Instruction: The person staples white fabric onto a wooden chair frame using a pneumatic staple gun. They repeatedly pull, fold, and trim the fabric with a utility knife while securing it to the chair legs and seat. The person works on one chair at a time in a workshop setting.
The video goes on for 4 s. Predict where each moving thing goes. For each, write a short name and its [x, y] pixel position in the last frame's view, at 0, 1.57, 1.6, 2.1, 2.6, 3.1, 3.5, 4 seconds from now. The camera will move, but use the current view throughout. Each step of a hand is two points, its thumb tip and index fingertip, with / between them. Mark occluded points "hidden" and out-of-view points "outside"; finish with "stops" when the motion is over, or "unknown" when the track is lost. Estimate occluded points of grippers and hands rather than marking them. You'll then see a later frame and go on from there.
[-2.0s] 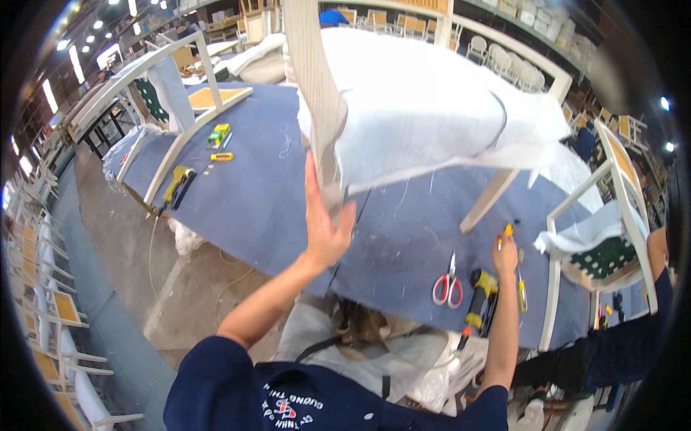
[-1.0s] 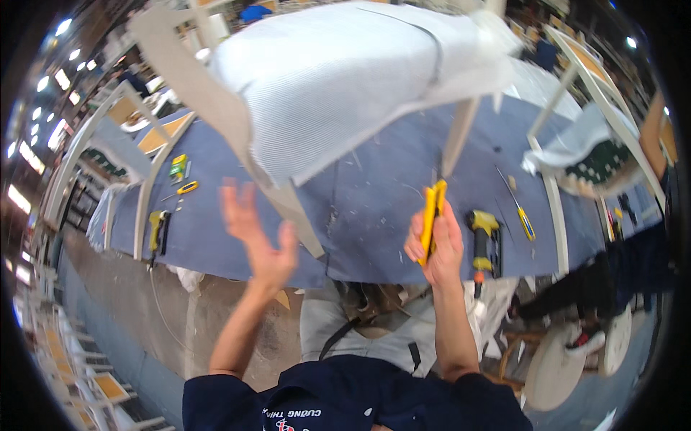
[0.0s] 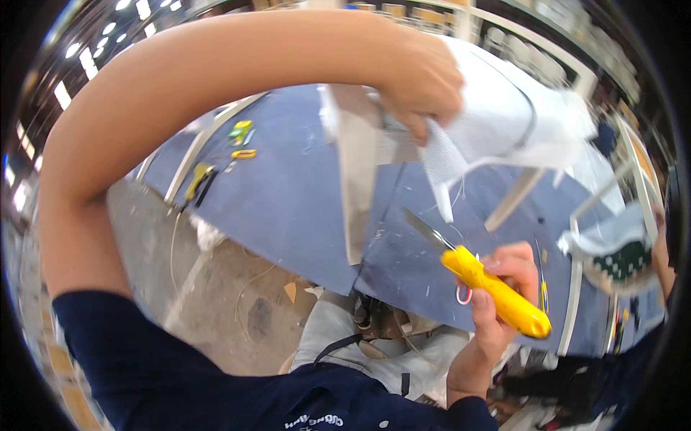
wooden armchair with cane back: [405, 135] [405, 135] [405, 135] [405, 135] [405, 135] [405, 135] [370, 107] [343, 97]
white seat fabric: [486, 113] [506, 118] [506, 119] [511, 118] [465, 120] [462, 110] [387, 95] [469, 149]
yellow utility knife: [488, 287] [451, 169] [450, 172] [465, 166] [430, 280] [424, 280] stops
left hand: [424, 135]/[424, 115] [455, 131]/[432, 111] [454, 132]/[432, 112] [457, 137]/[438, 112] [410, 171]/[396, 179] [407, 195]/[395, 222] [432, 217]/[430, 230] [447, 314]/[460, 305]
right hand: [466, 294]/[487, 262] [408, 160]/[421, 144] [409, 161]/[421, 146] [414, 160]/[426, 140] [435, 287]/[440, 264] [462, 181]/[461, 154] [341, 22]/[371, 27] outside/[505, 98]

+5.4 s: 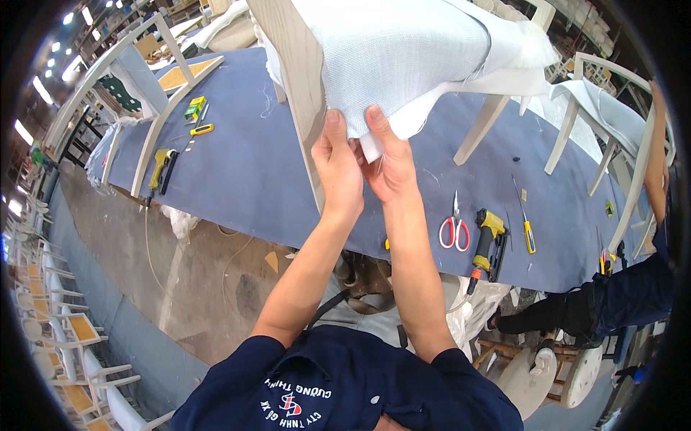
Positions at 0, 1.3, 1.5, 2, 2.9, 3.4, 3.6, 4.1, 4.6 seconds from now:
white seat fabric: [405, 54] [386, 6] outside [367, 5] outside [407, 33] [404, 41] [403, 52] [409, 54]
left hand: [332, 112]/[358, 117] [356, 100]/[363, 70] [357, 92]/[370, 41] [350, 88]/[340, 49] [352, 81]/[350, 32] [334, 78]/[355, 62] [356, 65]/[363, 75] [346, 77]/[346, 88] [348, 89]/[349, 102]
right hand: [376, 106]/[363, 95] [441, 27]/[408, 12] [434, 10]/outside [430, 1]/outside outside [392, 104]/[371, 126] [368, 121]/[351, 145] [352, 129]/[332, 150] [355, 127]/[337, 149]

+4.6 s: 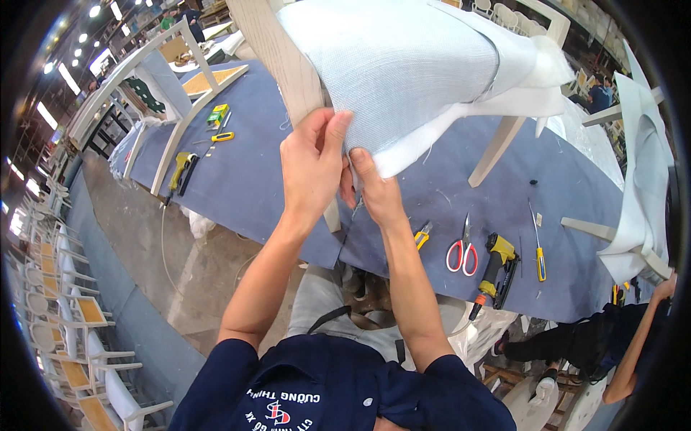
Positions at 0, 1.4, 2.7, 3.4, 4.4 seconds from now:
white seat fabric: [410, 75] [409, 76] [411, 80] [403, 87] [395, 77]
left hand: [346, 113]/[350, 124] [358, 127]/[359, 136] [350, 108]/[346, 108] [364, 123]/[282, 92] [340, 119]/[273, 94]
right hand: [355, 149]/[339, 170] [375, 137]/[364, 128] [354, 137]/[335, 159] [356, 145]/[339, 174] [334, 146]/[320, 156]

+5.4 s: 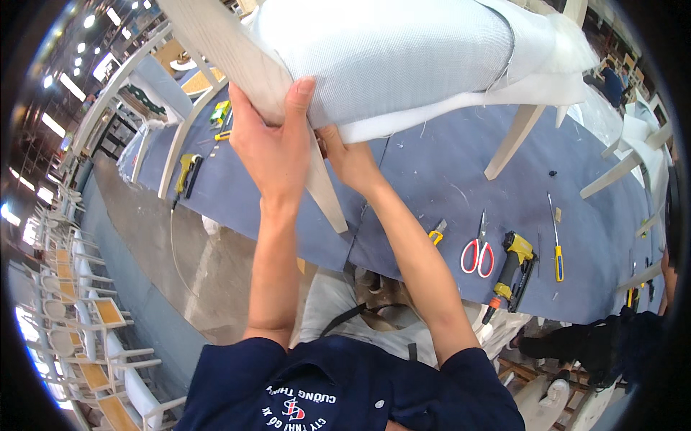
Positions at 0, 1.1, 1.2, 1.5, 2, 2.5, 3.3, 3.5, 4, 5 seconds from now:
wooden armchair with cane back: [389, 70] [379, 50] [386, 51] [385, 54] [375, 61] [368, 54] [378, 63] [378, 58] [341, 66] [354, 51]
white seat fabric: [405, 59] [395, 40] [402, 42] [400, 45] [391, 53] [386, 51] [393, 48] [398, 51] [372, 60] [383, 47]
yellow and black pneumatic staple gun: [514, 266] [514, 266] [514, 266] [514, 266] [514, 266] [514, 266] [540, 262] [544, 272] [404, 197] [375, 192]
left hand: [315, 75]/[268, 68] [322, 123]/[313, 78] [324, 124]/[314, 85] [324, 116]/[309, 88] [312, 107]/[295, 83] [311, 97]/[293, 75] [309, 96]/[283, 75] [311, 95]/[285, 73] [293, 103]/[267, 81] [270, 108]/[247, 86]
right hand: [319, 117]/[307, 117] [319, 95]/[319, 96] [322, 94]/[321, 94] [325, 94]/[325, 92] [329, 94]/[329, 85] [515, 280]/[499, 272] [525, 256]/[538, 259] [529, 259]/[536, 261] [362, 207]/[362, 186] [340, 183]/[346, 155]

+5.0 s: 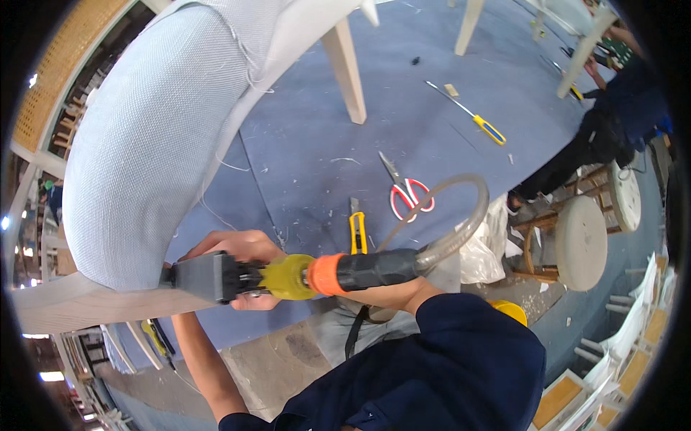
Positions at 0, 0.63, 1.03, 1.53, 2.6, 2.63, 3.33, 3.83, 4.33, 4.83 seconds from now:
wooden armchair with cane back: [151, 151] [144, 151] [141, 151] [189, 106] [177, 124] [177, 119] [171, 148] [164, 154] [159, 166] [174, 149]
white seat fabric: [151, 140] [170, 112] stops
yellow and black pneumatic staple gun: [248, 277] [434, 169] stops
thin metal pin: hidden hidden [452, 122] [277, 225] [181, 239] [193, 235] [220, 242] [220, 253] [235, 227] [265, 231]
left hand: [145, 256]/[118, 256] [157, 296]/[104, 296] [145, 253]/[101, 254] [223, 204]/[117, 241] [179, 216]/[110, 241] [167, 213]/[103, 237] [183, 261]/[109, 272] [185, 261]/[109, 280] [200, 246]/[108, 286] [194, 244]/[128, 278]
right hand: [226, 285]/[209, 260] [419, 182]/[422, 195] [453, 125]/[458, 121] [309, 183]/[306, 176] [233, 197]/[236, 197] [241, 194]/[244, 193] [238, 234]/[249, 232] [232, 246]/[245, 240] [244, 238]/[248, 233] [287, 229]/[289, 223]

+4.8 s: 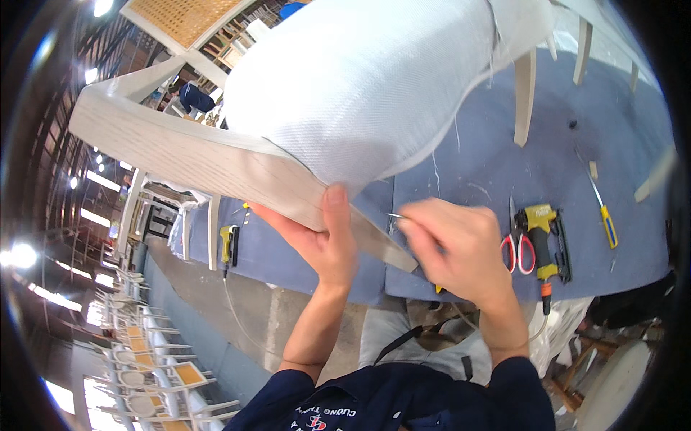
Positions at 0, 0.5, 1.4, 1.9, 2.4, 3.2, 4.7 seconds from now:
wooden armchair with cane back: [335, 108] [377, 61] [407, 66] [334, 68] [333, 99] stops
white seat fabric: [362, 86] [342, 66] [407, 66] [335, 72] [365, 77] [370, 54] [313, 53]
thin metal pin: [395, 217] [505, 244] hidden hidden hidden [592, 250] [592, 250]
left hand: [324, 195]/[247, 190] [468, 214]/[419, 184] [223, 107]/[227, 99] [437, 101]/[427, 6] [498, 102]/[512, 46] [534, 112]/[527, 34] [363, 381]/[365, 376]
right hand: [407, 224]/[412, 220] [508, 258]/[503, 250] [510, 222]/[517, 206] [515, 227]/[531, 220] [587, 228]/[602, 222] [513, 398]/[512, 397] [549, 364]/[547, 362]

